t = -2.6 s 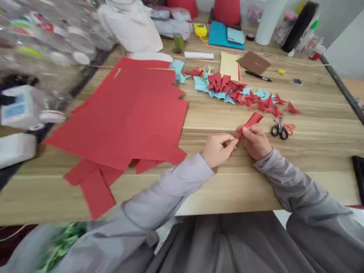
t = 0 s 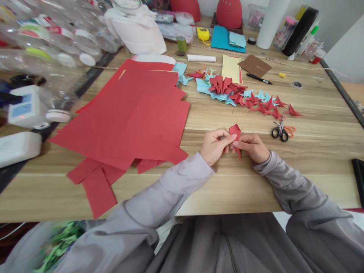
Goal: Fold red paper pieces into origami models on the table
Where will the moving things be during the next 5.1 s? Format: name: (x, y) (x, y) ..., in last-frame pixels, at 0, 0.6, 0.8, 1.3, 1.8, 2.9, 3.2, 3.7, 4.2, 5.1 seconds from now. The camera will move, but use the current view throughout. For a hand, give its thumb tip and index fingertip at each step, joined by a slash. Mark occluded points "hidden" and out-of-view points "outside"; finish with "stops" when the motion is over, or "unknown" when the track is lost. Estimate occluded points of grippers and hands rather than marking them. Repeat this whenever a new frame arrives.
red paper airplane: (236, 136) (235, 138) (233, 138) (249, 128) (239, 128) (240, 127) (245, 127) (252, 129) (254, 135) (249, 132)
left hand: (239, 134)/(232, 145) (235, 131)/(226, 142) (228, 127)/(225, 139) (233, 127)/(229, 140) (239, 142)/(232, 138) (236, 131)/(237, 133) (236, 134)/(240, 133) (235, 135)/(239, 137) (236, 136)/(237, 142) (237, 138)/(239, 135)
right hand: (233, 143)/(232, 150) (232, 146)/(232, 153) (231, 147)/(232, 153) (249, 127)/(248, 134) (237, 135)/(234, 141) (237, 135)/(239, 134) (236, 136)/(238, 133) (247, 134)/(249, 135) (254, 137)/(255, 139) (244, 137)/(245, 134)

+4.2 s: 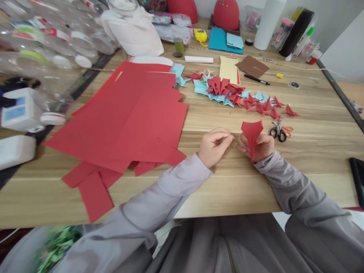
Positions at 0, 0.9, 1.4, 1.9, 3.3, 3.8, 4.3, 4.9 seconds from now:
red paper airplane: (252, 136) (246, 133) (237, 132) (244, 115) (235, 91) stops
small red paper sheet: (171, 128) (171, 128) (171, 128) (171, 128) (170, 122) (147, 48) (237, 116) (239, 130)
left hand: (234, 136)/(235, 143) (236, 139)/(237, 136) (221, 130)/(226, 128) (214, 125)/(218, 123) (182, 121)/(179, 119) (147, 72)/(148, 70) (211, 104)/(209, 109) (203, 119)/(201, 115)
right hand: (251, 137)/(253, 140) (242, 138)/(243, 135) (240, 137)/(244, 136) (247, 119)/(247, 121) (249, 123)/(247, 130) (248, 123)/(246, 130) (261, 120)/(249, 117) (255, 126)/(254, 123)

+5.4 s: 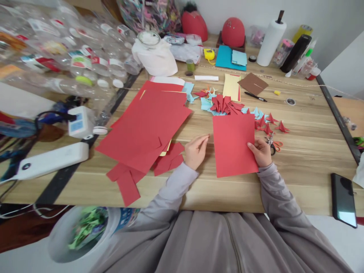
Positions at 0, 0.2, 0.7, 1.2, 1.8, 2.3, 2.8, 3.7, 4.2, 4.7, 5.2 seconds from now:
small red paper sheet: (235, 145) (233, 146) (238, 143) (235, 146) (238, 147) (234, 151) (234, 153) (240, 146) (240, 144) (229, 132) (230, 145)
left hand: (209, 139)/(212, 137) (217, 139)/(214, 138) (206, 132)/(204, 148) (215, 137)/(213, 142) (209, 132)/(209, 142) (210, 132)/(210, 142) (210, 132)/(208, 142) (217, 142)/(213, 133) (225, 151)/(228, 146) (224, 148)/(223, 151) (222, 150)/(218, 160)
right hand: (248, 143)/(249, 139) (246, 145)/(247, 141) (251, 143)/(252, 140) (248, 145)/(249, 142) (250, 144)/(251, 141) (247, 147)/(247, 146) (246, 147)/(247, 146) (251, 143)/(253, 141) (251, 143)/(253, 140) (249, 149)/(248, 141) (243, 151)/(251, 161)

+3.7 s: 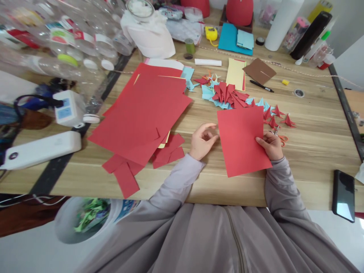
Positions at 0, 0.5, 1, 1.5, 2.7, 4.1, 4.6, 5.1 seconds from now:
small red paper sheet: (243, 141) (244, 139) (233, 126) (233, 139) (236, 146) stops
left hand: (219, 136)/(216, 126) (228, 146)/(231, 141) (227, 142)/(225, 146) (224, 144)/(220, 154) (238, 162)/(244, 151) (235, 160)/(240, 150) (235, 160)/(240, 150) unknown
right hand: (256, 139)/(257, 136) (256, 138)/(257, 134) (254, 145)/(252, 136) (246, 146)/(254, 156) (248, 149)/(254, 140) (251, 144)/(250, 138) stops

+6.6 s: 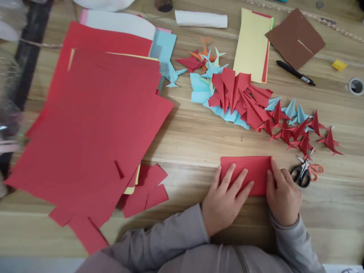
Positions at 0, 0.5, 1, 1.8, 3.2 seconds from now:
left hand: (243, 197)/(253, 183) (244, 197)/(254, 184) (246, 196)/(247, 177) stops

